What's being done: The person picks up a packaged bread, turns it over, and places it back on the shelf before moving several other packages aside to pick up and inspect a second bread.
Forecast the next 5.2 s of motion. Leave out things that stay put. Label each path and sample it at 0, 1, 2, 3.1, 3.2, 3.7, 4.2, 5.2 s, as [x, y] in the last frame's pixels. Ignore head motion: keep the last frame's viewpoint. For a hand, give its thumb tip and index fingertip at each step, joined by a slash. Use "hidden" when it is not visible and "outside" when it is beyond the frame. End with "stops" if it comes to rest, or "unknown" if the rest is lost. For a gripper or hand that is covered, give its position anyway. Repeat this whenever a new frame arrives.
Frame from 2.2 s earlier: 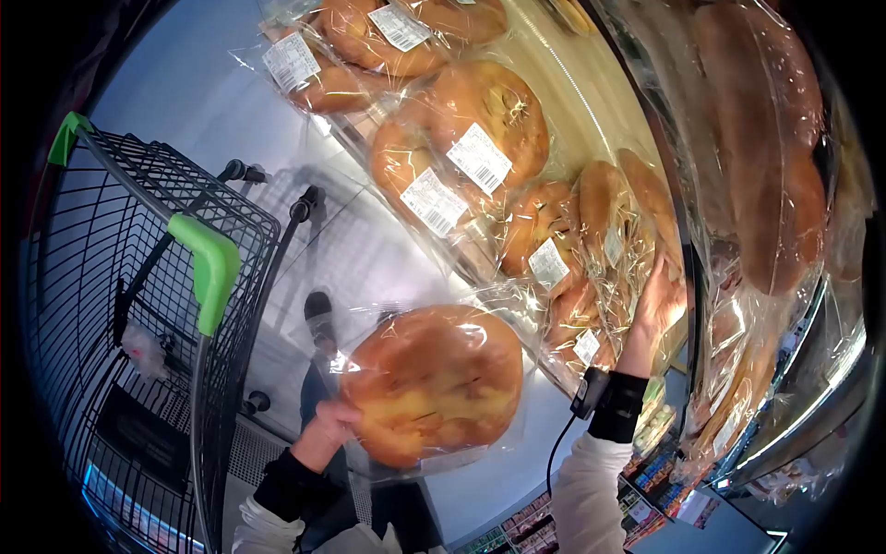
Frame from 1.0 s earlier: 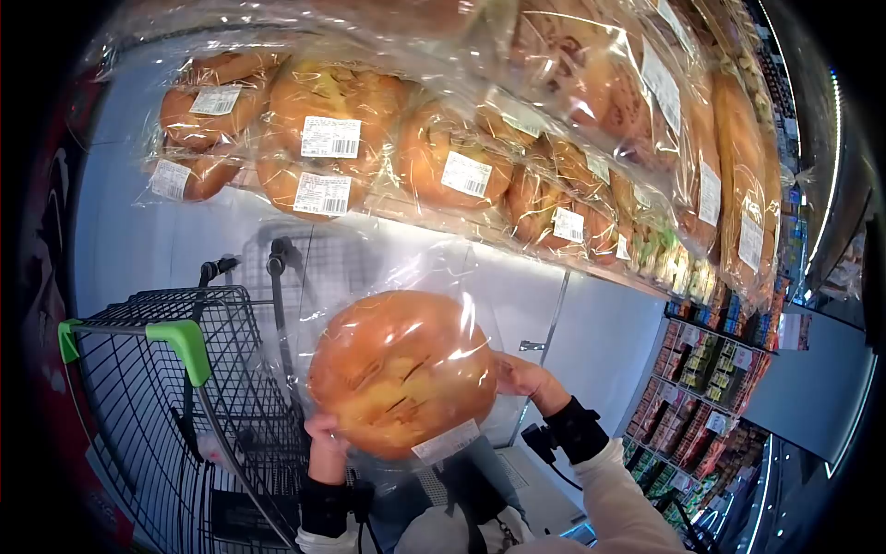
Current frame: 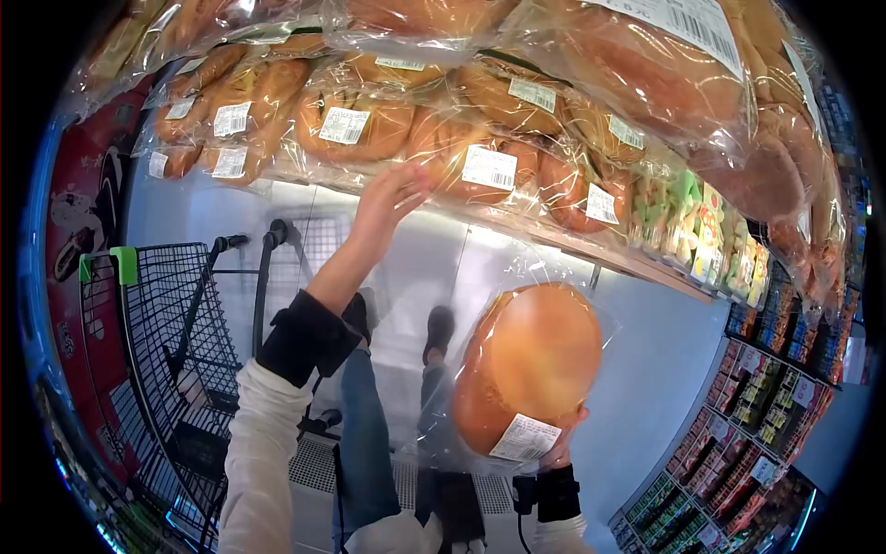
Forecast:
round golden bread in clear bag: hidden hidden hidden [570, 184] [566, 185] [328, 124] stops
left hand: [407, 170]/[417, 167] [507, 98]/[491, 101] [528, 100]/[520, 102] [480, 106]/[483, 111] [485, 111]/[486, 112] [489, 130]/[479, 113] [404, 180]/[393, 168] [398, 209]/[397, 198]

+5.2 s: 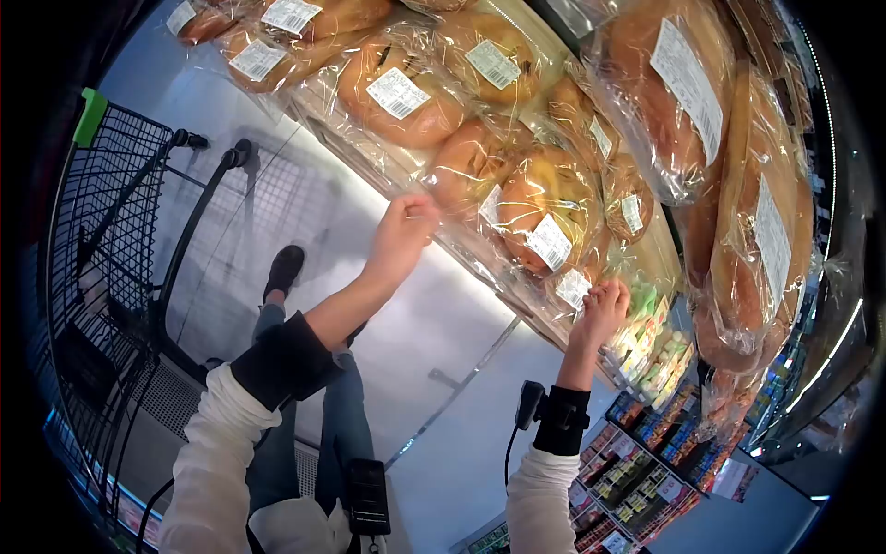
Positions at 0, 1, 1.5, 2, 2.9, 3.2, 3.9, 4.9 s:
round bread with dark green slashes in clear bag: hidden [557, 64] [557, 64] [557, 64] [570, 64] [568, 52] [413, 40] [444, 77]
round bread in clear bag with white label: [627, 198] [570, 111] [564, 108] [541, 105] [566, 127] [566, 127] [566, 127] [616, 181]
left hand: [430, 218]/[428, 204] [353, 246]/[361, 236] [373, 258]/[379, 248] [368, 265]/[375, 255] [375, 253]/[380, 245] [376, 257]/[384, 251] [378, 126]/[383, 108] [382, 110]/[391, 107]
right hand: [615, 282]/[612, 281] [572, 146]/[577, 142] [581, 141]/[582, 138] [563, 156]/[549, 142] [573, 93]/[583, 93] [593, 75]/[595, 79] [421, 89]/[423, 82] [611, 210]/[614, 213]

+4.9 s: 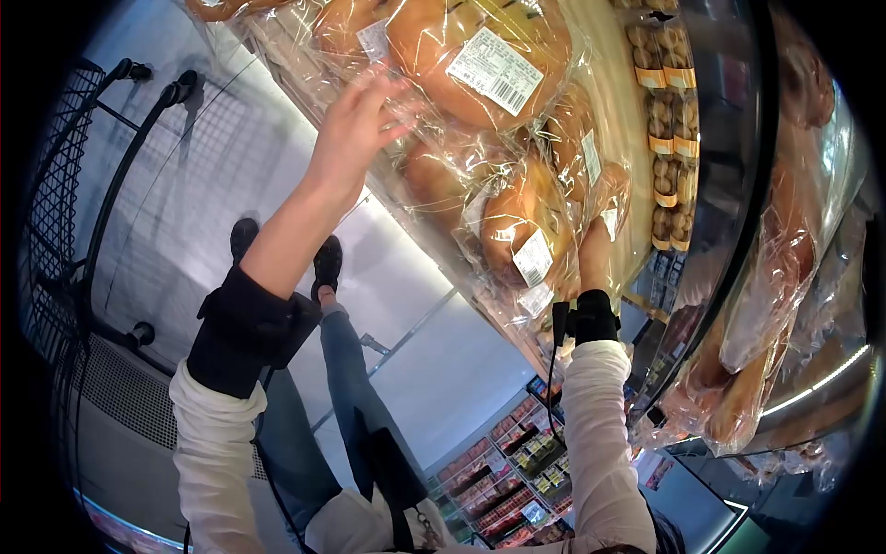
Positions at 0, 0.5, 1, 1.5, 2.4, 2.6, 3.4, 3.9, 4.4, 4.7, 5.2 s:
round bread with dark green slashes in clear bag: [478, 48] [478, 49] [487, 28] [428, 61] [139, 177] [130, 192] [151, 199] [146, 202] [151, 202] [164, 202] [135, 256]
round bread in clear bag with white label: [609, 201] [602, 218] [613, 214] [611, 225] stops
left hand: [383, 76]/[389, 68] [390, 74]/[390, 69] [391, 46]/[401, 48] [272, 122]/[325, 86] unknown
right hand: [594, 226]/[595, 228] [583, 261]/[585, 260] [591, 266]/[597, 257] [553, 178]/[486, 115] [404, 251]/[289, 172] [395, 251]/[273, 169] [383, 275]/[288, 191] [401, 294]/[282, 200] [433, 310]/[299, 201] [435, 308]/[308, 207] unknown

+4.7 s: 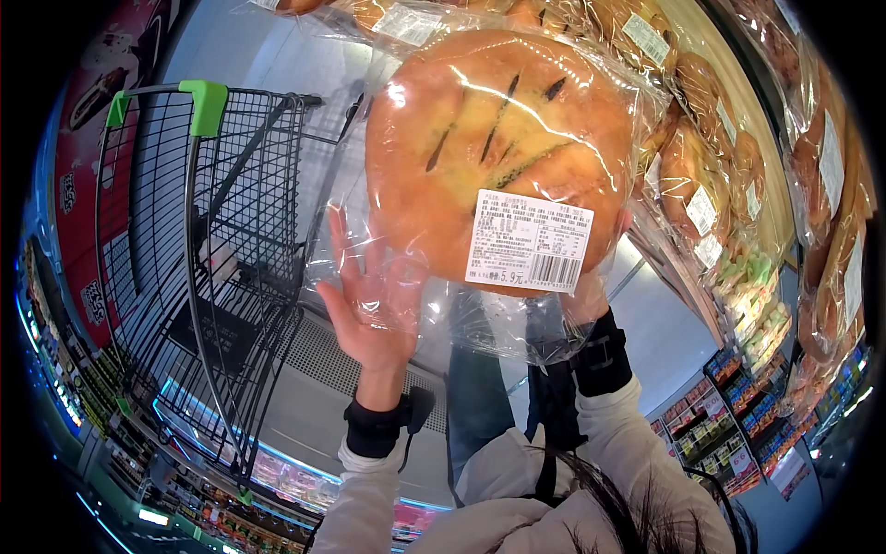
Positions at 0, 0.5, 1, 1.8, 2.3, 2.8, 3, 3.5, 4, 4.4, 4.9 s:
round bread with dark green slashes in clear bag: [498, 162] [484, 186] [459, 222] [462, 251] [482, 226] [680, 76] [706, 45] [689, 25] [680, 20] [673, 15] [673, 15]
left hand: [312, 280]/[342, 212] [262, 283]/[332, 207] [291, 237]/[358, 195] [345, 346]/[370, 257] [356, 257]/[417, 232] [448, 156]/[493, 147] [460, 171]/[495, 167] [482, 173]/[511, 173] [465, 186]/[493, 180] [378, 214]/[408, 194] [360, 182]/[384, 165]

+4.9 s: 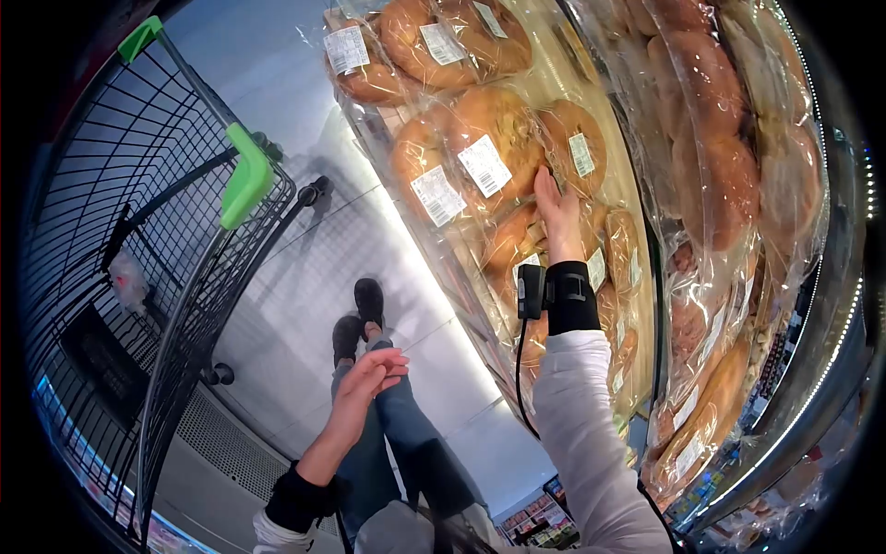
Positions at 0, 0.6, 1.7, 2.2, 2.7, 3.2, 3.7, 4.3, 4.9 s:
round scored bread in clear bag: [572, 147] [567, 124] [453, 211] [450, 208] [449, 218] [458, 197] [591, 153] [571, 154] [571, 148]
left hand: [381, 366]/[399, 354] [407, 300]/[427, 291] [407, 189]/[415, 187] [404, 198]/[410, 195] [377, 247]/[382, 207] [389, 245]/[406, 187] [388, 224]/[409, 218] [361, 263]/[382, 258] [360, 259]/[382, 256]
right hand: [560, 177]/[550, 171] [608, 168]/[598, 149] [487, 312]/[476, 316] [484, 313]/[475, 318] [554, 324]/[504, 275] [534, 276]/[506, 249] [617, 193]/[612, 181] [587, 213]/[580, 208] [497, 227]/[471, 236]

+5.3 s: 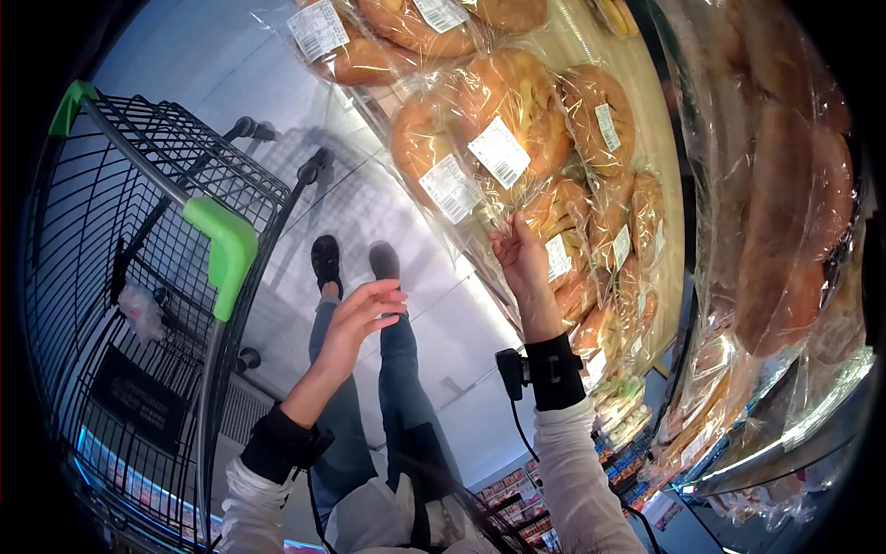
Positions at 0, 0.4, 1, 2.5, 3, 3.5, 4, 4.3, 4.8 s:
round dark brown bread in clear bag: [508, 12] [508, 12] [508, 12] [508, 12] [559, 9] [518, 234] [477, 296] [461, 289] [464, 292]
left hand: [375, 301]/[396, 286] [373, 302]/[395, 286] [376, 295]/[396, 282] [340, 294]/[360, 278] [344, 302]/[366, 283] [346, 253]/[413, 248] [355, 371]/[392, 348] [354, 386]/[388, 358] [354, 391]/[389, 360]
right hand: [524, 216]/[509, 218] [526, 217]/[516, 221] [476, 259]/[458, 275] [512, 32]/[492, 41] [606, 4]/outside [606, 385]/[594, 355] [577, 447]/[554, 385] [586, 420]/[543, 383] [583, 443]/[547, 415]

